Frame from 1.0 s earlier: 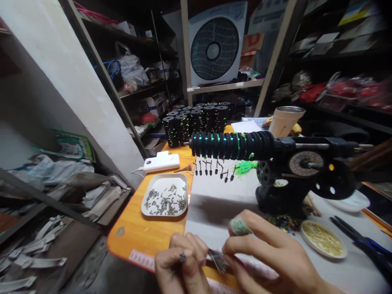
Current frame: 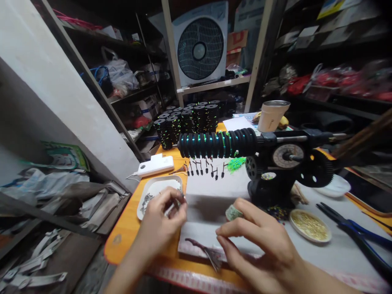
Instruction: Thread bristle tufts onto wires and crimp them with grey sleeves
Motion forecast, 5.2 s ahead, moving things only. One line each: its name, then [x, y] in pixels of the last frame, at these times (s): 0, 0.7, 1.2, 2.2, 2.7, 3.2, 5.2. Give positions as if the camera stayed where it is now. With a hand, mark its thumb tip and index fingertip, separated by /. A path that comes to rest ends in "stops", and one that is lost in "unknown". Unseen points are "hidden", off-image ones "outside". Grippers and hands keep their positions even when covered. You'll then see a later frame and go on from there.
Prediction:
bundle of thin wires with dark beaded ends: [175, 204] [192, 230] [188, 230] hidden hidden [201, 234] [201, 251]
left hand: [183, 203]/[184, 207] [212, 237]/[205, 235] [212, 239]/[200, 239] unknown
right hand: [227, 232]/[221, 245] [227, 245]/[223, 259] [221, 239]/[211, 245] [231, 200]/[226, 198] [206, 276]/[197, 257] [217, 233]/[213, 242] [218, 249]/[215, 259]

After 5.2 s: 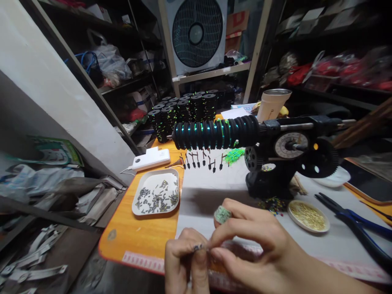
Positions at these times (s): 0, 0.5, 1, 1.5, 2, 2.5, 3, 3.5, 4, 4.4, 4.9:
bundle of thin wires with dark beaded ends: [197, 247] [177, 235] [182, 222] [195, 229] [195, 237] [197, 239] [175, 233] [184, 232] [151, 225] [193, 219] [210, 226]
dark bristle tuft with a wrapped stem: hidden [201, 242] [202, 226] [217, 231] hidden hidden hidden hidden [176, 228] [210, 234] hidden
left hand: [195, 247]/[199, 257] [185, 235]/[185, 241] [201, 225]/[198, 233] [215, 228]/[213, 235] [212, 233]/[215, 242] [222, 241]/[205, 235] [195, 231]/[190, 236] [201, 231]/[197, 235] [182, 222]/[175, 226] [211, 232]/[203, 220] [208, 225]/[217, 232]
right hand: [216, 244]/[213, 255] [229, 234]/[230, 243] [223, 228]/[221, 239] [220, 219]/[218, 226] [219, 225]/[218, 235] [220, 227]/[224, 240] [219, 225]/[214, 236] [216, 230]/[211, 238] [229, 220]/[231, 230] [220, 222]/[222, 230] [218, 220]/[211, 227]

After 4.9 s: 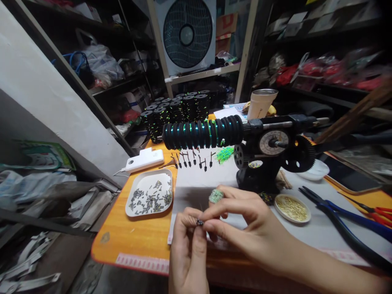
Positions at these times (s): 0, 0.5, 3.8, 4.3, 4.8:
bundle of thin wires with dark beaded ends: [199, 223] [183, 222] [177, 232] hidden hidden
left hand: [198, 222]/[206, 228] [185, 224]/[191, 235] [182, 233]/[184, 251] unknown
right hand: [206, 217]/[200, 223] [210, 219]/[203, 226] [210, 228]/[204, 240] [207, 229]/[202, 244] [215, 235]/[209, 243]

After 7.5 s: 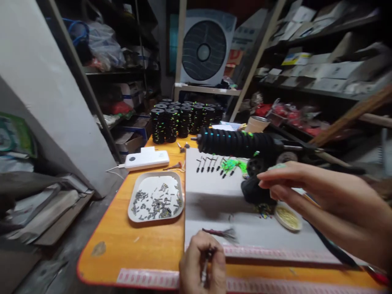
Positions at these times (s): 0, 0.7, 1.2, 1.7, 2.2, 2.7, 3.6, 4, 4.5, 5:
bundle of thin wires with dark beaded ends: [207, 257] [212, 256] [207, 287] [219, 259] [227, 238] [214, 244] [209, 258] [207, 265] [156, 201] hidden
left hand: [214, 246]/[221, 258] [228, 248]/[223, 248] [232, 281]/[233, 293] [203, 259]/[209, 268] [230, 239]/[230, 240] [221, 245]/[222, 263] unknown
right hand: [272, 192]/[259, 184] [263, 233]/[248, 235] [259, 280]/[240, 280] [243, 274]/[225, 268] [244, 232]/[233, 236] [246, 232]/[236, 239] [242, 253]/[231, 248] [247, 256]/[241, 266] [251, 238]/[249, 248] [248, 238]/[242, 246]

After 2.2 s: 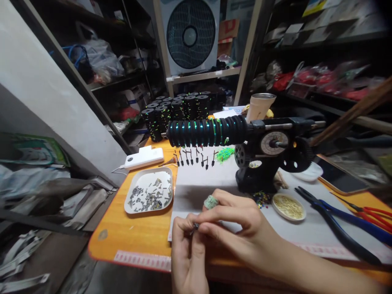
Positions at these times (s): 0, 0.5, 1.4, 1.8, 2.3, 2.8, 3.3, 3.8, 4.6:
bundle of thin wires with dark beaded ends: [196, 226] [179, 231] [169, 242] [164, 248] [134, 196] hidden hidden hidden [184, 231]
left hand: [197, 227]/[200, 228] [183, 232]/[186, 247] unknown
right hand: [204, 221]/[194, 224] [206, 220]/[196, 227] [202, 239]/[190, 235] [208, 242]/[201, 250] [213, 226]/[206, 235] [210, 226]/[202, 233] [206, 226]/[199, 233] [208, 223]/[200, 229] [217, 230]/[212, 241]

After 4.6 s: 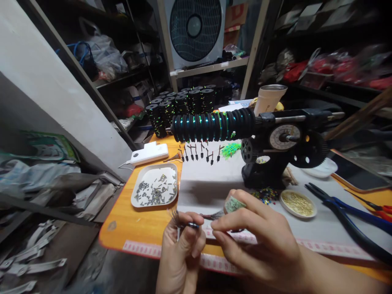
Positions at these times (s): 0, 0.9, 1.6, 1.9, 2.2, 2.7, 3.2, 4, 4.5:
bundle of thin wires with dark beaded ends: [189, 225] [193, 229] [192, 230] [192, 231] [193, 231] [195, 230] [197, 232] [199, 233] [196, 230]
left hand: [192, 224]/[190, 222] [200, 229]/[194, 222] [199, 229]/[193, 225] [198, 230]/[193, 225] [200, 230]/[194, 227] [200, 231]/[194, 221] [204, 231]/[197, 223] [207, 233]/[198, 229] [201, 230]/[193, 224]
right hand: [222, 225]/[217, 235] [218, 227]/[212, 232] [218, 224]/[212, 230] [219, 224]/[213, 231] [218, 224]/[213, 229] [213, 227]/[202, 228] [219, 223]/[212, 229] [218, 228]/[209, 229] [208, 238]/[194, 227]

